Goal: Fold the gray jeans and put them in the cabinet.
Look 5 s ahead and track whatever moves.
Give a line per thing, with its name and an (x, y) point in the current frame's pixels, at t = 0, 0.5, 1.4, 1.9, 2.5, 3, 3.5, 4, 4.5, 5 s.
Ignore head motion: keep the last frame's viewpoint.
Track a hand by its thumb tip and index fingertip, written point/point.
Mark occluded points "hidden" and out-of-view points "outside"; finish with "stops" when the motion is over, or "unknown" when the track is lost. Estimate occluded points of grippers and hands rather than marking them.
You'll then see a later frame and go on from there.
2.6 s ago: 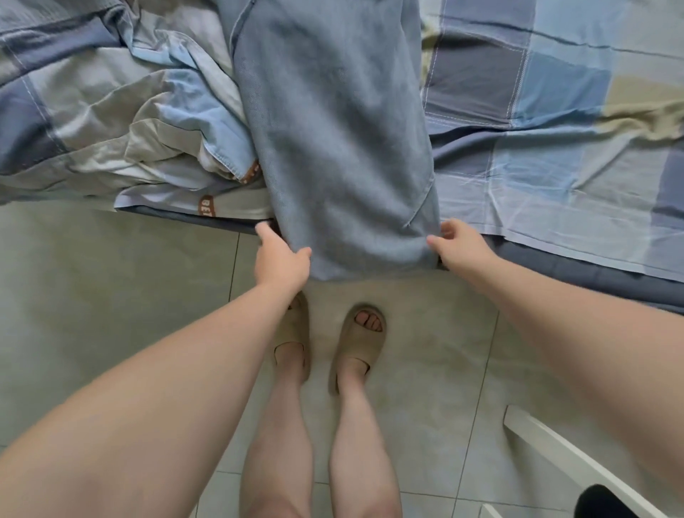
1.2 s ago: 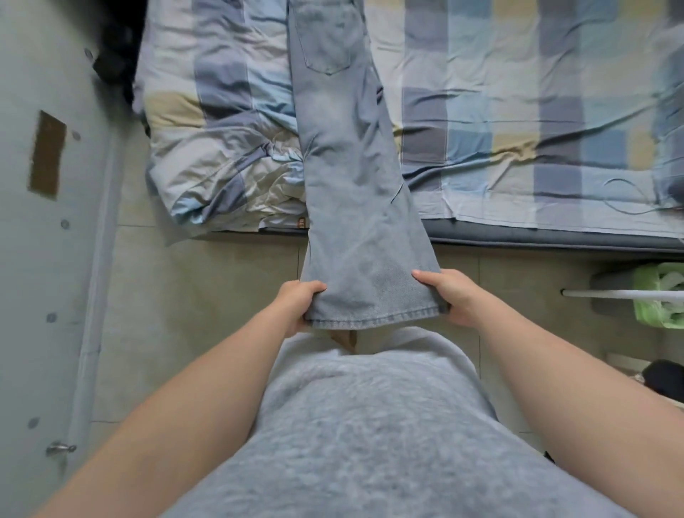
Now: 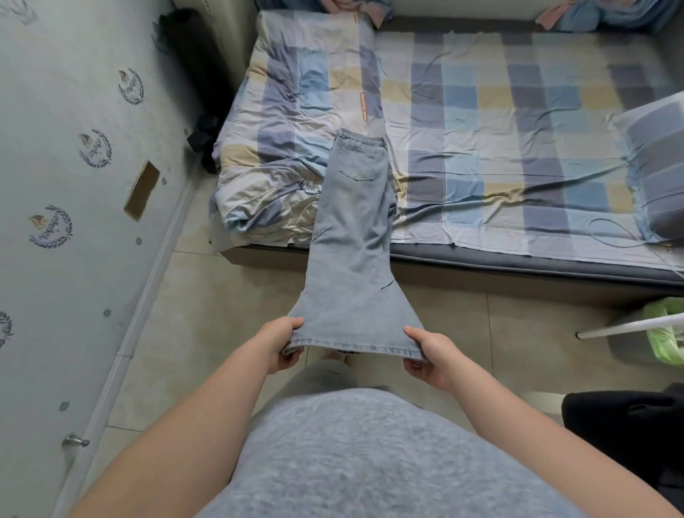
gray jeans: (353, 246) (357, 166) (358, 149) (358, 167) (358, 167) (356, 175) (355, 176) (353, 169) (363, 154) (369, 172)
left hand: (303, 324)/(302, 332) (317, 188)/(324, 192) (344, 118)/(348, 113) (347, 138)/(351, 147) (336, 220)/(340, 225) (331, 223)/(318, 229) (329, 240)/(326, 239) (325, 226)/(322, 226) (335, 144)/(337, 148) (356, 136)/(350, 138)
right hand: (401, 333)/(401, 338) (406, 194)/(404, 200) (397, 123)/(394, 123) (385, 145)/(385, 153) (382, 221)/(380, 229) (366, 226)/(372, 234) (378, 239)/(383, 243) (391, 235)/(397, 233) (404, 159)/(398, 152) (387, 145)/(391, 147)

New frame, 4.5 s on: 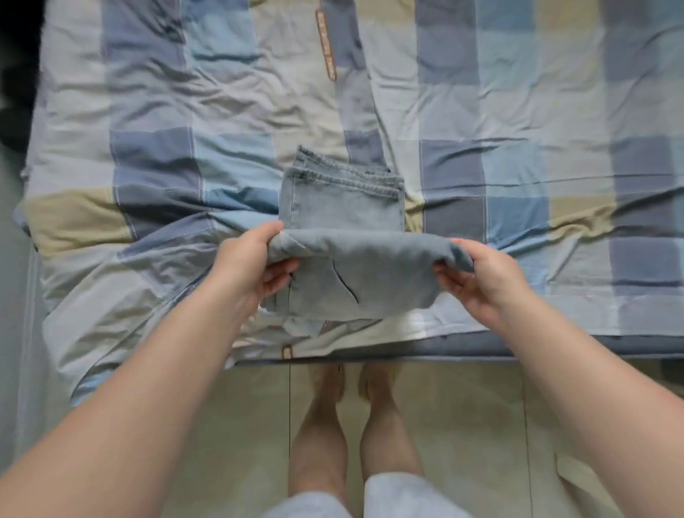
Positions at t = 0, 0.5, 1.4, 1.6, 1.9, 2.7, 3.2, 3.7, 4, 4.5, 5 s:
gray jeans: (353, 246) (356, 214) (348, 209) (347, 206) (346, 208) (353, 318) outside hidden hidden hidden hidden
left hand: (281, 224)/(287, 232) (323, 153)/(311, 151) (315, 199)/(273, 179) (316, 197)/(285, 194) (314, 206)/(285, 202) (301, 290)/(277, 282) (481, 400)/(462, 358) unknown
right hand: (447, 251)/(437, 247) (391, 168)/(396, 162) (388, 202)/(391, 212) (381, 213)/(379, 218) (380, 219)/(385, 234) (404, 300)/(400, 321) outside unknown

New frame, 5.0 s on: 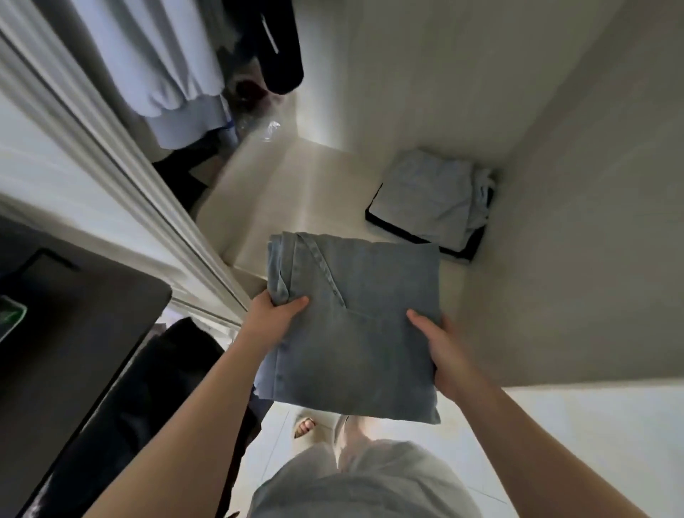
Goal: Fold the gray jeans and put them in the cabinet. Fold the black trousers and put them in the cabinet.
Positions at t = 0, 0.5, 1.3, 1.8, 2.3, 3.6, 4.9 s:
gray jeans: (353, 326) (324, 298) (298, 246) (300, 244) (325, 193) (321, 187) (321, 187)
black trousers: (139, 411) (139, 411) (139, 411) (139, 411) (139, 411) (139, 411) outside
left hand: (305, 297)/(295, 293) (286, 270)/(270, 274) (280, 248)/(267, 216) (274, 284)/(283, 255) (301, 221)/(311, 198) (325, 279)/(312, 254) outside
right hand: (404, 311)/(409, 308) (368, 286)/(371, 285) (322, 273)/(338, 243) (317, 292)/(309, 263) (340, 230)/(334, 203) (351, 285)/(355, 253) outside/(70, 500)

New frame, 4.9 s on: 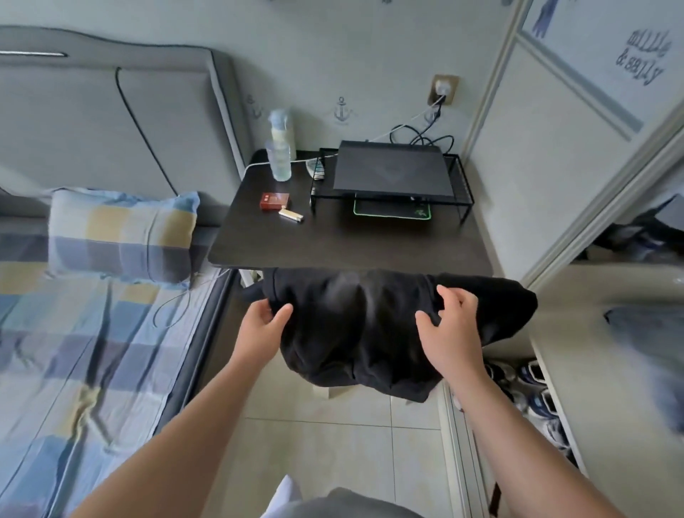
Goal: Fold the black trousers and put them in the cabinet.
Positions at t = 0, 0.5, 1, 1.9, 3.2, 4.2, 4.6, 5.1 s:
black trousers: (369, 326) (358, 338) (317, 278) outside outside outside outside outside
left hand: (290, 305)/(282, 309) (278, 271)/(292, 273) (199, 101)/(203, 111) unknown
right hand: (419, 311)/(437, 287) (414, 292)/(417, 297) (359, 204)/(371, 209) unknown

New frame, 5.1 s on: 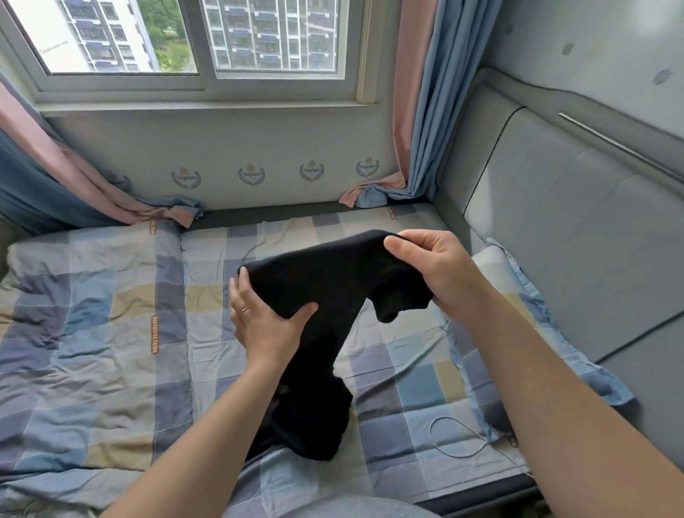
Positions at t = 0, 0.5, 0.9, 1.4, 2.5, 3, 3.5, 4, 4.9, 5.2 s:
black trousers: (326, 326) (346, 334) (324, 379) (334, 382) (321, 400) (320, 397) (336, 381) (358, 376) (314, 368) (329, 379)
left hand: (315, 303)/(250, 269) (330, 313)/(340, 323) (325, 282)/(339, 287) (321, 248)/(331, 248) (314, 305)/(326, 311) (322, 266)/(327, 275) (347, 308)/(338, 304) (359, 374)/(344, 338) (275, 294)/(291, 284) (279, 308)/(294, 305)
right hand: (386, 237)/(377, 254) (422, 213)/(413, 202) (371, 310)/(371, 284) (365, 371)/(357, 379) (376, 333)/(387, 311) (310, 375)/(319, 333) (370, 294)/(369, 311) (385, 277)/(378, 285) (304, 371)/(309, 310) (362, 330)/(348, 319)

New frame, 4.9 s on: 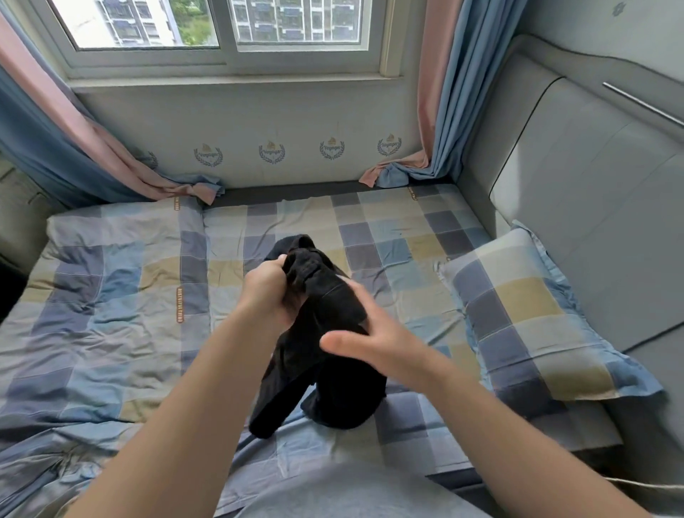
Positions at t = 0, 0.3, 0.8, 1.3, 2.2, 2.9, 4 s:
black trousers: (326, 336) (341, 349) (393, 337) (356, 334) (364, 349) (334, 362) (324, 356)
left hand: (290, 265)/(306, 256) (294, 279)/(308, 277) (363, 287)/(364, 262) (319, 235)/(335, 239) (351, 306)/(349, 302) (299, 290)/(308, 286) (204, 319)/(217, 307)
right hand: (316, 337)/(322, 280) (376, 304)/(362, 293) (378, 253)/(375, 255) (388, 319)/(376, 314) (378, 251)/(368, 253) (398, 306)/(409, 290) (464, 333)/(450, 328)

